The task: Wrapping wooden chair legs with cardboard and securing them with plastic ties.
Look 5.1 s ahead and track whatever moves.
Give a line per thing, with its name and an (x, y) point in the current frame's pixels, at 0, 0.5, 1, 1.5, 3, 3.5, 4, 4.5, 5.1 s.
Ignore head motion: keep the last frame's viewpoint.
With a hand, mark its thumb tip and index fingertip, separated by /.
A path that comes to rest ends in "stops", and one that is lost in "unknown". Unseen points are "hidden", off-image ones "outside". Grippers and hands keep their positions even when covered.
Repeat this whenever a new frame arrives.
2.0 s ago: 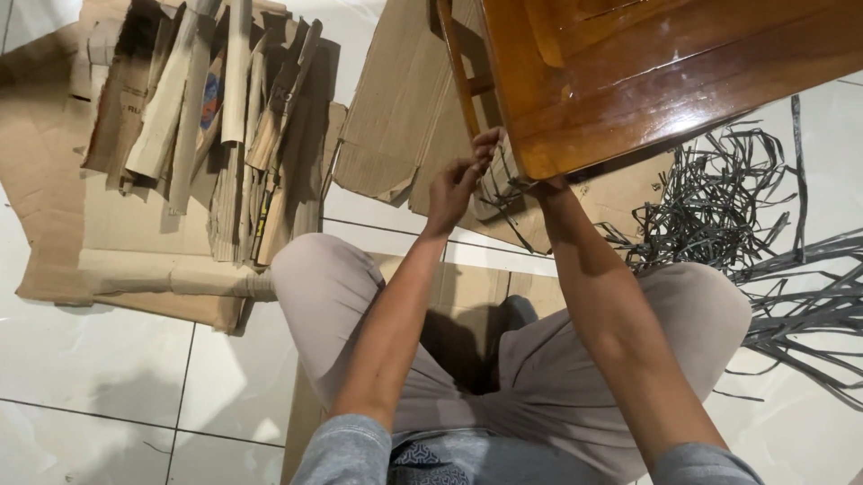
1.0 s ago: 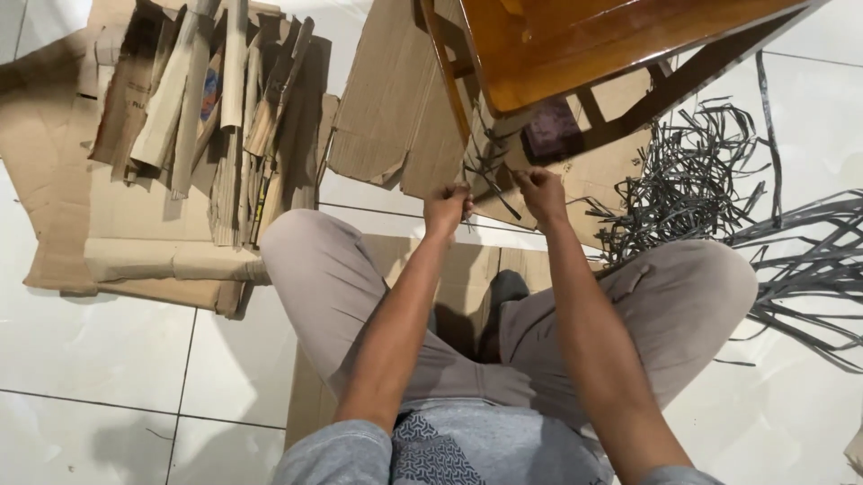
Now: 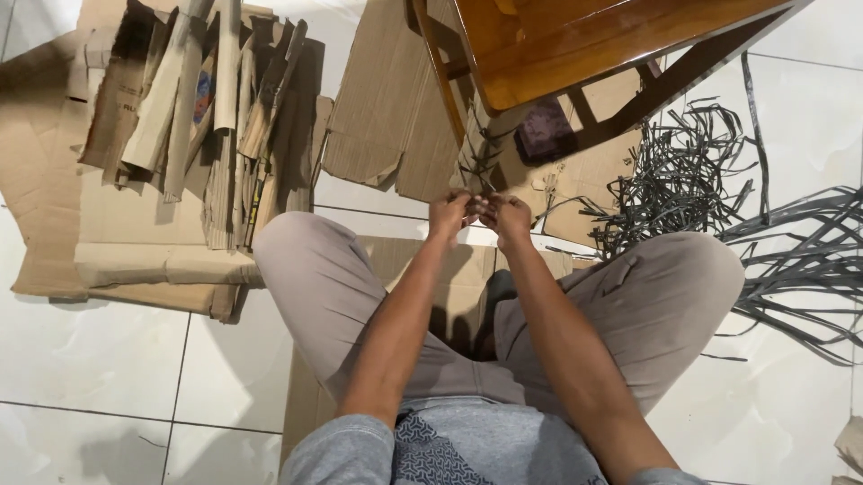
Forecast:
left hand: (467, 194)/(467, 194) (469, 197)/(465, 198) (466, 190)/(463, 194) (446, 168)/(439, 162) (428, 151)/(425, 145) (455, 183)/(450, 185) (466, 195)/(460, 192) (474, 192)/(465, 188) (475, 193)/(470, 195)
right hand: (496, 193)/(495, 197) (492, 195)/(489, 199) (496, 189)/(493, 195) (547, 184)/(554, 183) (500, 172)/(506, 174) (520, 170)/(516, 174) (484, 190)/(489, 189) (475, 192)/(476, 193) (473, 203)/(477, 208)

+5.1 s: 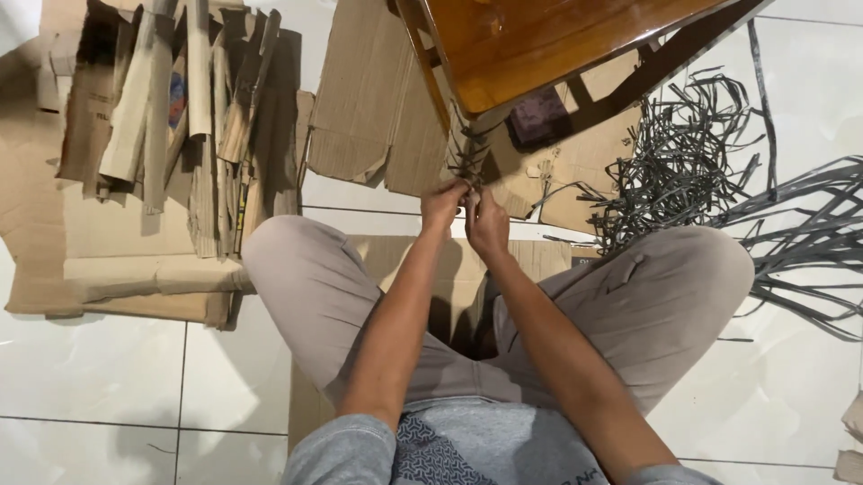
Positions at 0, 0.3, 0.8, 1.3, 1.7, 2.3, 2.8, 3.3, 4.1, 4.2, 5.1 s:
left hand: (471, 183)/(466, 185) (469, 184)/(464, 185) (475, 194)/(468, 196) (470, 196)/(466, 195) (465, 195)/(463, 199) (457, 193)/(457, 185) (458, 182)/(456, 185) (463, 187)/(460, 190) (456, 187)/(454, 188) (454, 185)/(451, 188) (450, 174)/(443, 179)
right hand: (468, 196)/(473, 200) (473, 211)/(473, 209) (466, 211)/(469, 216) (467, 188)/(476, 190) (475, 184)/(482, 186) (470, 193)/(467, 189) (469, 189)/(471, 189) (468, 192)/(472, 192) (474, 192)/(478, 189) (478, 191)/(485, 188) (490, 187)/(495, 185)

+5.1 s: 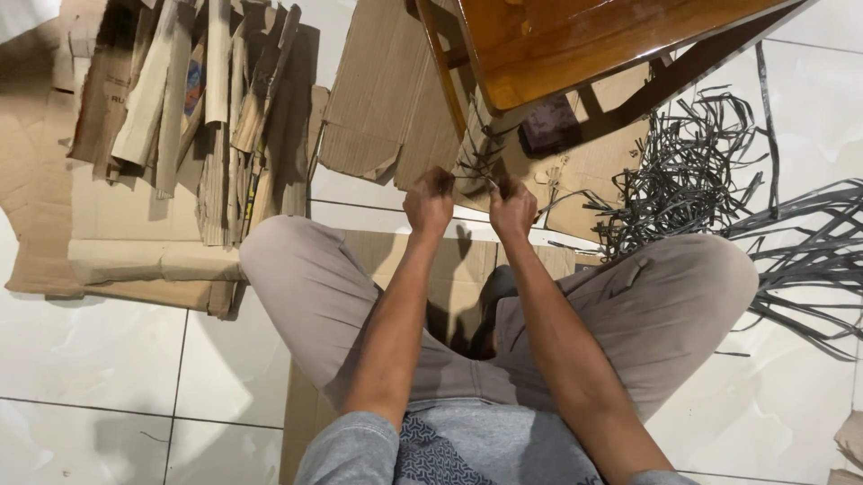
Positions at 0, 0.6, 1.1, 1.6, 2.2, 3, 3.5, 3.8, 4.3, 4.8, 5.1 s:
left hand: (454, 176)/(447, 181) (457, 194)/(460, 192) (459, 181)/(464, 184) (467, 187)/(466, 191) (463, 185)/(463, 191) (463, 179)/(466, 190) (467, 194)/(468, 186) (469, 196)/(472, 189) (464, 183)/(464, 181) (463, 181)/(462, 175) (472, 191)/(467, 189)
right hand: (493, 190)/(498, 187) (473, 187)/(476, 187) (477, 193)/(475, 187) (472, 198)/(471, 191) (474, 191)/(480, 188) (473, 197)/(473, 189) (476, 193)/(473, 190) (477, 191)/(474, 191) (479, 198)/(484, 198) (478, 206)/(484, 210) (478, 209)/(481, 210)

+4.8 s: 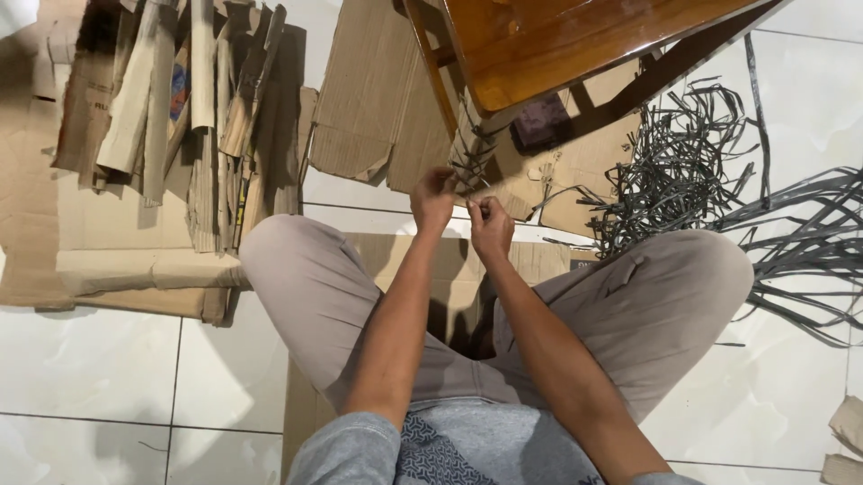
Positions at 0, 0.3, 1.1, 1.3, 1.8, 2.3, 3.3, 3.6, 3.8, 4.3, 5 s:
black plastic tie strip: (467, 183) (466, 187) (468, 187) (461, 190) (462, 195) (459, 200) (466, 173) stops
black plastic tie strip: (557, 191) (557, 191) (557, 191) (557, 191) (561, 195) (521, 247) (535, 211) (537, 197) (533, 185) (499, 179) (471, 171)
left hand: (454, 179)/(453, 174) (463, 190)/(458, 188) (464, 189)/(456, 188) (463, 192)/(451, 193) (469, 218)/(463, 215) (465, 223)/(463, 222) (464, 249)/(466, 250) (456, 234)/(459, 235) (445, 211)/(444, 212) (436, 161)/(434, 145) (432, 163)/(425, 161)
right hand: (470, 204)/(476, 208) (470, 207)/(473, 208) (478, 221)/(481, 218) (513, 220)/(524, 211) (533, 210)/(533, 210) (475, 239)/(469, 233) (517, 215)/(510, 212) (524, 211)/(521, 206) (523, 200)/(521, 192) (492, 159)/(487, 160) (486, 163)/(498, 168)

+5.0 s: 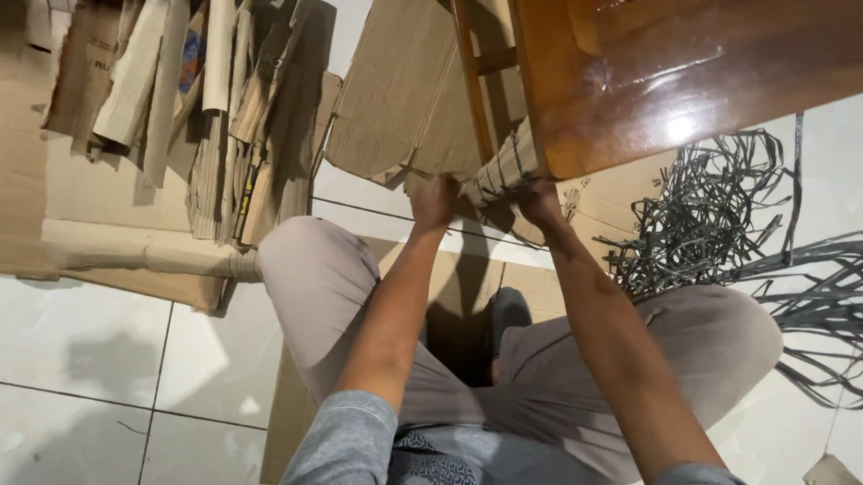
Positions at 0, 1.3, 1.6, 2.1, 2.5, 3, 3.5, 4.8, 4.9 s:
black plastic tie strip: (494, 199) (500, 226) (483, 235) (484, 239) (489, 236) (487, 230) stops
left hand: (454, 185)/(448, 182) (468, 237)/(465, 234) (474, 239)/(472, 237) (483, 238)/(477, 239) (483, 239)/(478, 235) (475, 239)/(477, 233) (471, 226)/(472, 222) stops
right hand: (506, 190)/(518, 196) (511, 231)/(511, 234) (488, 248)/(488, 246) (486, 259)/(483, 258) (500, 229)/(498, 227) (492, 227)/(492, 232) (485, 235)/(487, 240) (486, 235)/(490, 235) (490, 234)/(495, 233)

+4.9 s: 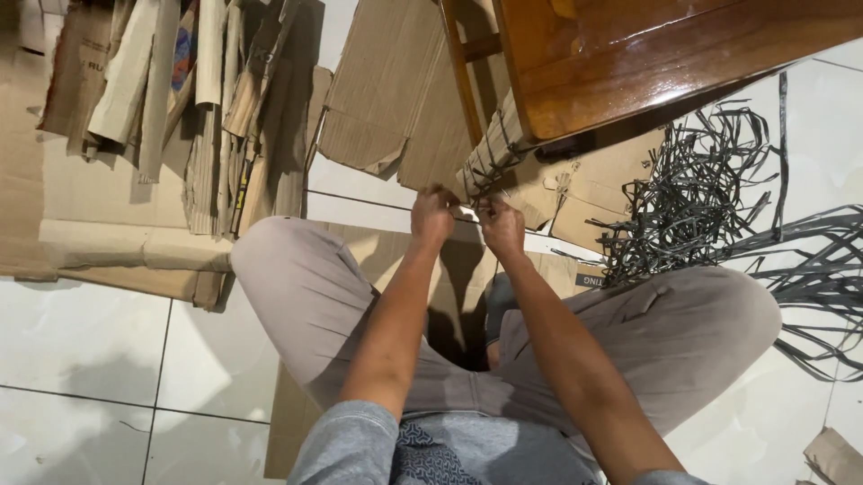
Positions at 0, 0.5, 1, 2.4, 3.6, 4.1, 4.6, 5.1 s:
left hand: (454, 204)/(456, 203) (445, 190)/(442, 193) (447, 184)/(442, 185) (462, 195)/(461, 196) (464, 194)/(462, 200) (464, 194)/(459, 204) (462, 199)/(460, 190) (460, 198)/(463, 195)
right hand: (478, 213)/(483, 211) (493, 209)/(496, 198) (490, 211)/(495, 207) (472, 209)/(473, 208) (477, 203)/(477, 210) (474, 208)/(472, 209) (472, 202)/(470, 199) (474, 202)/(469, 198)

